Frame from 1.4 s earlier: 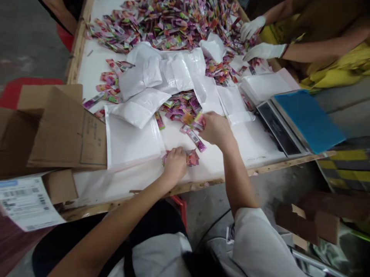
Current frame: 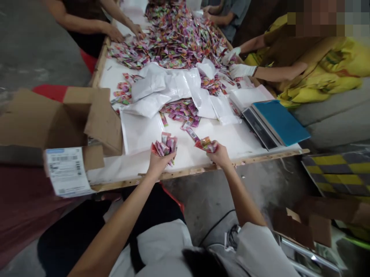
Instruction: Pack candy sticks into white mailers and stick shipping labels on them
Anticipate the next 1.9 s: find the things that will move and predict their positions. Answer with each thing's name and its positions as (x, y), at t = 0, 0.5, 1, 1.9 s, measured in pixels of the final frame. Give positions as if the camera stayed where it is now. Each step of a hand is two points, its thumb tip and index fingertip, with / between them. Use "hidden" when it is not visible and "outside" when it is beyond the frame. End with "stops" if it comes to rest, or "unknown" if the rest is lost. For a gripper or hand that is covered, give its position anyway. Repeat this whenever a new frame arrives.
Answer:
white bubble mailer: (142, 133) (142, 133) (142, 133) (149, 137)
bunch of candy sticks: (164, 146) (165, 153) (180, 147) (179, 141)
bunch of candy sticks: (206, 145) (172, 154) hidden hidden
left hand: (176, 150)/(172, 148) (168, 149)/(163, 144) (160, 138)/(165, 137) (165, 146)/(164, 148)
right hand: (204, 152)/(205, 148) (162, 165)/(165, 154) (176, 153)/(176, 146) (181, 146)/(184, 136)

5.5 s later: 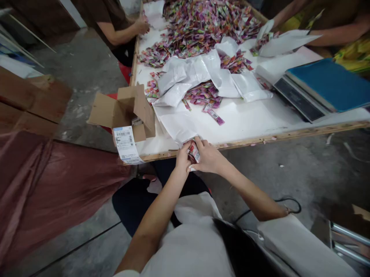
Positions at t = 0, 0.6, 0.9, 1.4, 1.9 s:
bunch of candy sticks: (194, 152) (190, 143) (192, 141) (196, 145) (193, 144)
left hand: (192, 138)/(191, 140) (198, 154)/(199, 159) (190, 148)/(188, 149) (193, 154)/(193, 166) (187, 152)/(187, 161)
right hand: (189, 167)/(193, 138) (195, 151)/(196, 135) (195, 152)/(195, 134) (196, 148)/(192, 134) (187, 151)/(194, 137)

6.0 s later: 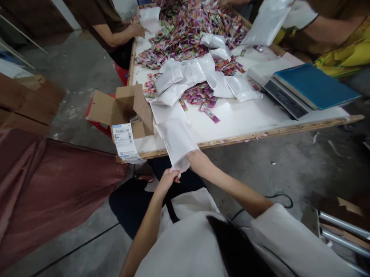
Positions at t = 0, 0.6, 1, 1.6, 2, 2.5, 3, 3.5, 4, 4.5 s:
white bubble mailer: (177, 142) (180, 148) (177, 151) (174, 148) (174, 142) (165, 155) (225, 124) (254, 112) stops
white bubble mailer: hidden (198, 126) (198, 126) (198, 126) (198, 126) (198, 126) (193, 127) (221, 120) stops
handful of candy sticks: hidden hidden hidden hidden hidden hidden hidden hidden (206, 115) (209, 95)
left hand: (181, 170)/(179, 178) (177, 159)/(178, 164) (162, 159)/(165, 163) (166, 170)/(171, 169) (164, 155)/(158, 155) (160, 162)/(159, 162) (190, 133)/(182, 128) (207, 116)/(206, 117) (197, 122)/(198, 119) (194, 98)/(195, 93)
right hand: (189, 160)/(186, 160) (182, 169)/(176, 168) (223, 184)/(223, 186) (196, 161)/(188, 162) (189, 152)/(194, 148) (184, 158)/(188, 162) (236, 129)/(241, 135) (252, 110)/(257, 106) (210, 117)/(209, 111) (210, 98)/(207, 98)

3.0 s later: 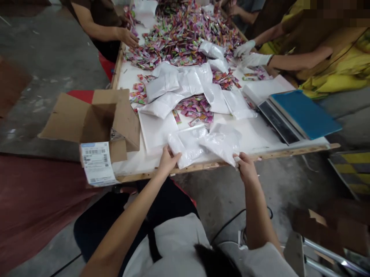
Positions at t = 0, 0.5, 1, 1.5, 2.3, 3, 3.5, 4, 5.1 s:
white bubble mailer: (221, 144) (251, 134) (254, 136) stops
white bubble mailer: (187, 145) (219, 142) stops
handful of candy sticks: hidden hidden hidden (191, 105) (191, 118) (186, 116) (183, 115) (186, 112) (184, 107)
handful of candy sticks: hidden hidden (200, 129) (205, 109) (214, 111) (214, 111) (211, 117) (199, 106) hidden
left hand: (183, 152)/(174, 144) (203, 134)/(202, 135) (191, 137)/(191, 133) (189, 110)/(190, 104) (185, 121)/(190, 118) unknown
right hand: (233, 153)/(238, 158) (250, 133)/(254, 128) (205, 132)/(204, 125) (207, 112)/(203, 111) (213, 115)/(211, 116) (216, 117)/(216, 115) (208, 120)/(209, 120) (198, 112)/(199, 106) unknown

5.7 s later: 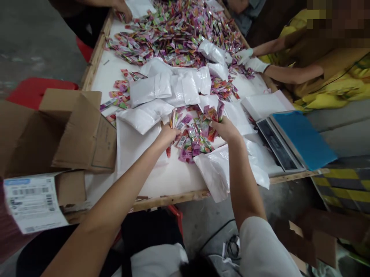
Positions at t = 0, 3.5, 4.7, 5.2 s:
handful of candy sticks: (173, 122) hidden (169, 140) (168, 135)
handful of candy sticks: (214, 115) (210, 138) (208, 133) (186, 112)
right hand: (210, 123)/(207, 122) (211, 147)/(212, 137) (200, 139)/(202, 134) (188, 120)/(188, 115)

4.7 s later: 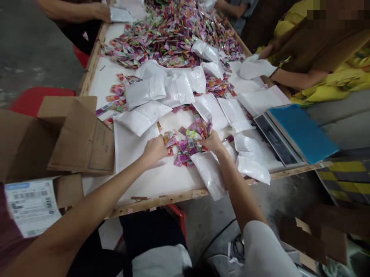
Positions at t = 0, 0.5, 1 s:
handful of candy sticks: (205, 132) (183, 112) (188, 120)
right hand: (198, 137)/(200, 133) (185, 120)/(185, 115) (193, 126)/(190, 118)

